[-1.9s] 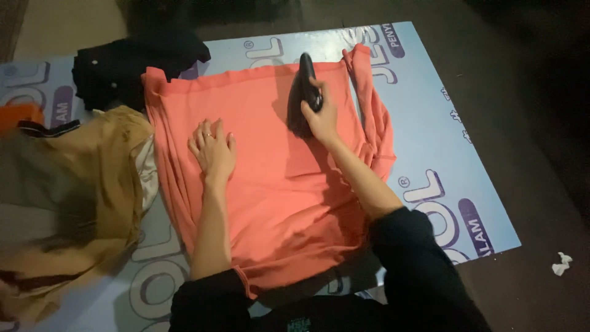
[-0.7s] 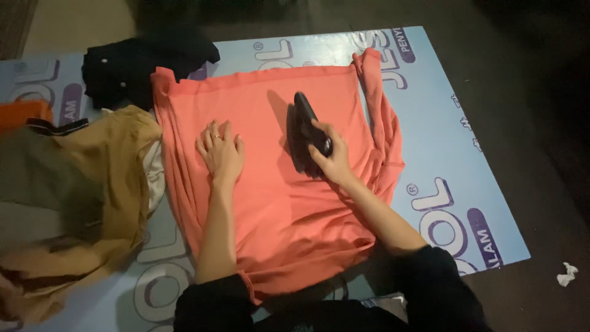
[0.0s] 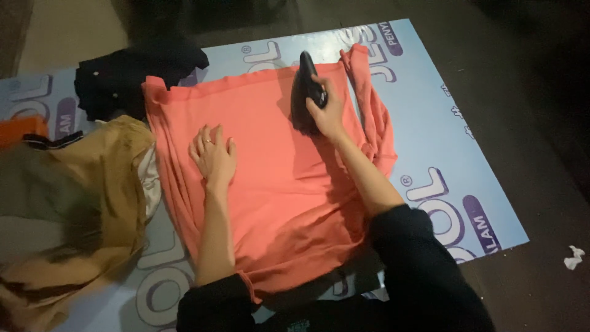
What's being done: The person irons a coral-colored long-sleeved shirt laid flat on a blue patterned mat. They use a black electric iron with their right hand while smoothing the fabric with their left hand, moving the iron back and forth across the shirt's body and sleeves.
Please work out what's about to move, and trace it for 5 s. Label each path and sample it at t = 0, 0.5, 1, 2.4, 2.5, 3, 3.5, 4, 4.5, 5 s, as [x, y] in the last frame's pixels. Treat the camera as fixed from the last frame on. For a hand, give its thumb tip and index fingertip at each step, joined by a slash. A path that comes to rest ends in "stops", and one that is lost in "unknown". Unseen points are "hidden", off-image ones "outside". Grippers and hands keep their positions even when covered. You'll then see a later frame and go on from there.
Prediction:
black electric iron: [307, 95] [330, 93] [324, 116] [288, 140] [290, 138] [278, 132] [223, 109] [224, 153] [205, 121] [222, 150]
left hand: [232, 141]/[220, 127] [229, 140]/[219, 128] [223, 134]/[220, 141] [281, 141]/[253, 120] [316, 162]/[283, 123] [292, 136]/[283, 120] [228, 110]/[221, 97] [226, 159]/[221, 145] [210, 117]/[201, 105] [224, 154]/[215, 139]
right hand: [308, 99]/[313, 76] [332, 96]/[339, 73] [324, 123]/[331, 98] [319, 130]/[322, 111] [317, 129]/[320, 111] [318, 124]/[324, 106] stops

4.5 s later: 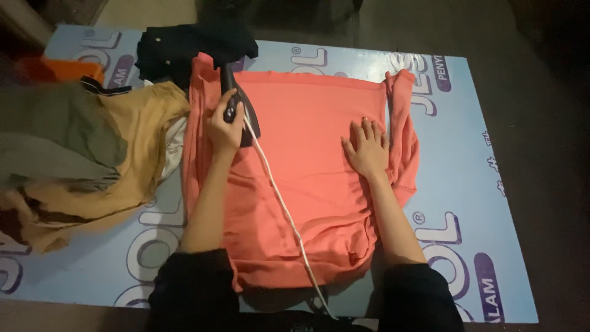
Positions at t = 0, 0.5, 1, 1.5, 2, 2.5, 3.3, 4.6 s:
black electric iron: [236, 107] [243, 138] [240, 110] [246, 117] [251, 134] [246, 115] [239, 121] [261, 111]
left hand: [241, 105]/[236, 91] [243, 141]/[239, 126] [242, 106]/[238, 92] [243, 120]/[242, 103] [250, 142]/[249, 123] [247, 116]/[244, 100] [240, 121]/[237, 106] [257, 114]/[259, 98]

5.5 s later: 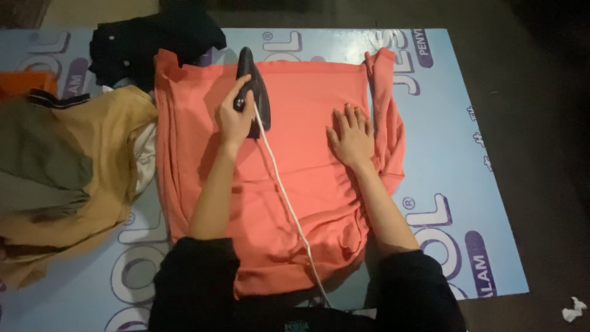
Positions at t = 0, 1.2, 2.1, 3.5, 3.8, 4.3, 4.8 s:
black electric iron: [252, 94] [260, 110] [256, 116] [242, 101] [244, 128] [228, 103] [229, 109]
left hand: [247, 90]/[249, 75] [261, 113]/[258, 95] [252, 119]/[251, 101] [235, 98]/[237, 84] [240, 133]/[242, 118] [219, 102]/[220, 86] [222, 109]/[220, 91]

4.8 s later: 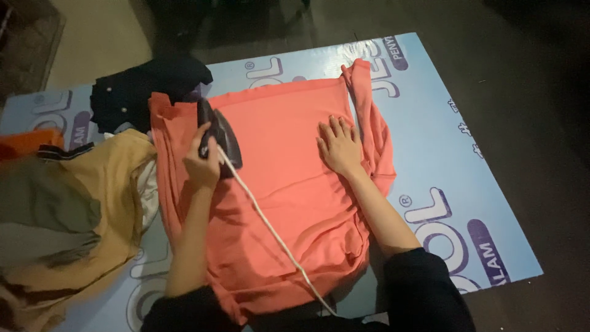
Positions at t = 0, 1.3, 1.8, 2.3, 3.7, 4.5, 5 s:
black electric iron: [218, 138] [251, 146] [251, 124] [254, 159] [251, 115] [261, 134] [260, 135]
left hand: [211, 139]/[207, 123] [251, 152]/[246, 135] [248, 125]/[247, 110] [253, 161]/[250, 143] [249, 111]/[246, 97] [257, 138]/[257, 122] [263, 138]/[257, 122]

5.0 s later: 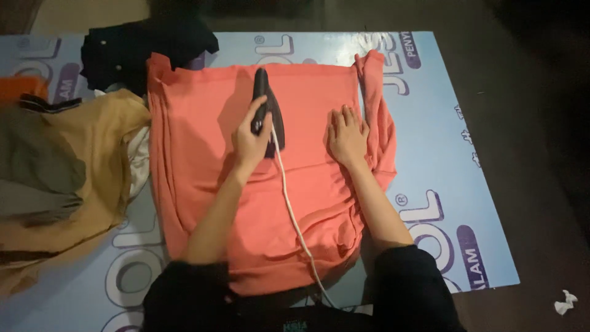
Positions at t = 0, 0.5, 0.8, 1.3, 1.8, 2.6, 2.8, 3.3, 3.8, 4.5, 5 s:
black electric iron: [267, 113] [271, 107] [269, 99] [271, 120] [271, 111] [274, 97] [272, 118] [277, 106] [275, 124] [276, 97] [277, 134]
left hand: [269, 117]/[265, 99] [269, 109]/[270, 93] [275, 99]/[270, 81] [268, 123]/[270, 106] [273, 111]/[269, 94] [278, 96]/[275, 80] [275, 123]/[273, 105] [275, 107]/[277, 92] [278, 126]/[274, 108] [280, 98]/[278, 83] [276, 137]/[278, 120]

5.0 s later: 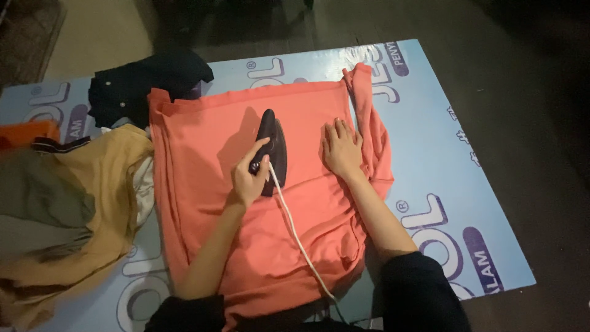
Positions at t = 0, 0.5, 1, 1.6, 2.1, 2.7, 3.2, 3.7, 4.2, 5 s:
black electric iron: [269, 152] [268, 125] [271, 149] [271, 138] [265, 154] [260, 152] [274, 108] [297, 124] [305, 134] [327, 129]
left hand: [266, 156]/[267, 139] [269, 128]/[268, 114] [268, 153]/[269, 136] [271, 140]/[267, 124] [226, 153]/[214, 140] stops
right hand: [323, 140]/[326, 125] [324, 140]/[326, 126] [324, 141]/[326, 126] [323, 141]/[326, 126] [323, 140]/[326, 125] [241, 168]/[264, 132] [267, 118]/[273, 87] [294, 130]/[298, 108] [302, 142]/[308, 116] [325, 136]/[334, 112]

